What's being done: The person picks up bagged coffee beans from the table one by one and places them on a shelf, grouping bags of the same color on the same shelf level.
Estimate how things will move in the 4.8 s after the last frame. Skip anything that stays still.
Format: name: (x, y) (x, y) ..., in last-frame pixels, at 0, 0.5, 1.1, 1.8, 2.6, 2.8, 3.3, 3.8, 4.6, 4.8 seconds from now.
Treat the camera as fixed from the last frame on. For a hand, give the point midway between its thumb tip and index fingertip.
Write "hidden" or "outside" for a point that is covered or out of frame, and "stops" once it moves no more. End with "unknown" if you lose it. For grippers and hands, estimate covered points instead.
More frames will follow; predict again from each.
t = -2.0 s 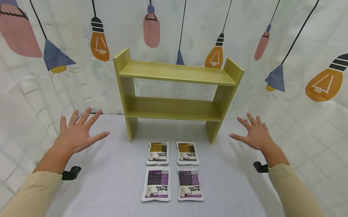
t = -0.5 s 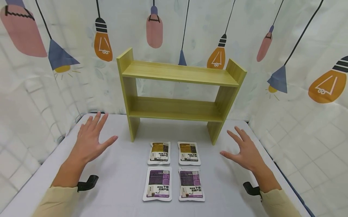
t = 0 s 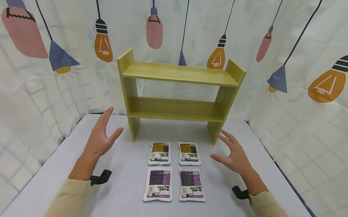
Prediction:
left hand: (110, 118) (116, 109) (120, 98) (120, 94) stops
right hand: (209, 146) (197, 146) (190, 144) (185, 145) (183, 149) (183, 151) stops

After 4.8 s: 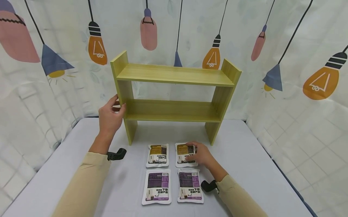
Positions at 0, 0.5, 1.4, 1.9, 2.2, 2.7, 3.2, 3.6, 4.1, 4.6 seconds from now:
yellow-labeled coffee bag: (186, 155) (186, 154) (186, 152) (188, 150) (189, 149) (191, 150) (191, 150) (190, 149) (191, 146) (193, 140)
right hand: (180, 154) (179, 154) (181, 151) (183, 148) (185, 147) (187, 147) (187, 147) (186, 147) (188, 145) (190, 138)

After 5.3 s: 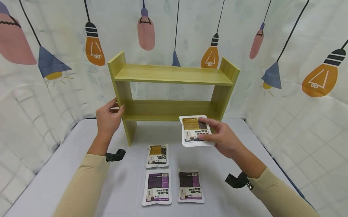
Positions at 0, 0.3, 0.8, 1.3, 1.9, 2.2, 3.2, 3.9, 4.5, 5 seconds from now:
yellow-labeled coffee bag: (196, 130) (197, 126) (200, 120) (202, 114) (205, 106) (207, 101) (210, 91) (210, 86) (209, 86) (209, 83)
right hand: (194, 129) (196, 124) (199, 117) (200, 112) (203, 103) (206, 98) (209, 86) (209, 85) (208, 86) (208, 83)

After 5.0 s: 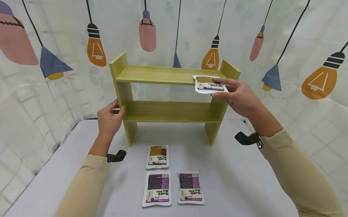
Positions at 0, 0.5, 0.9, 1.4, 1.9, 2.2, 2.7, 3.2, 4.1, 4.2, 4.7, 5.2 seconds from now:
yellow-labeled coffee bag: (210, 84) (209, 82) (208, 80) (206, 78) (204, 77) (204, 76) stops
right hand: (209, 84) (208, 82) (208, 79) (208, 79) (207, 78) (206, 78) (205, 77) (205, 76) (206, 75) (206, 75) (209, 75) (204, 88)

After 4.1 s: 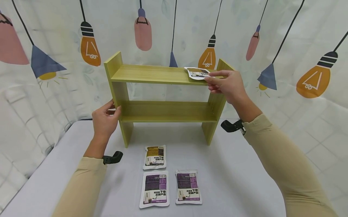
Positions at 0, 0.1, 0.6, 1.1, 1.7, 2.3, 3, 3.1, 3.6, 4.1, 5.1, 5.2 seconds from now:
right hand: (203, 75) (203, 75) (207, 74) (201, 88) (195, 106) (188, 123) (177, 139) (175, 141) (167, 147) (162, 150) (153, 157) (152, 157)

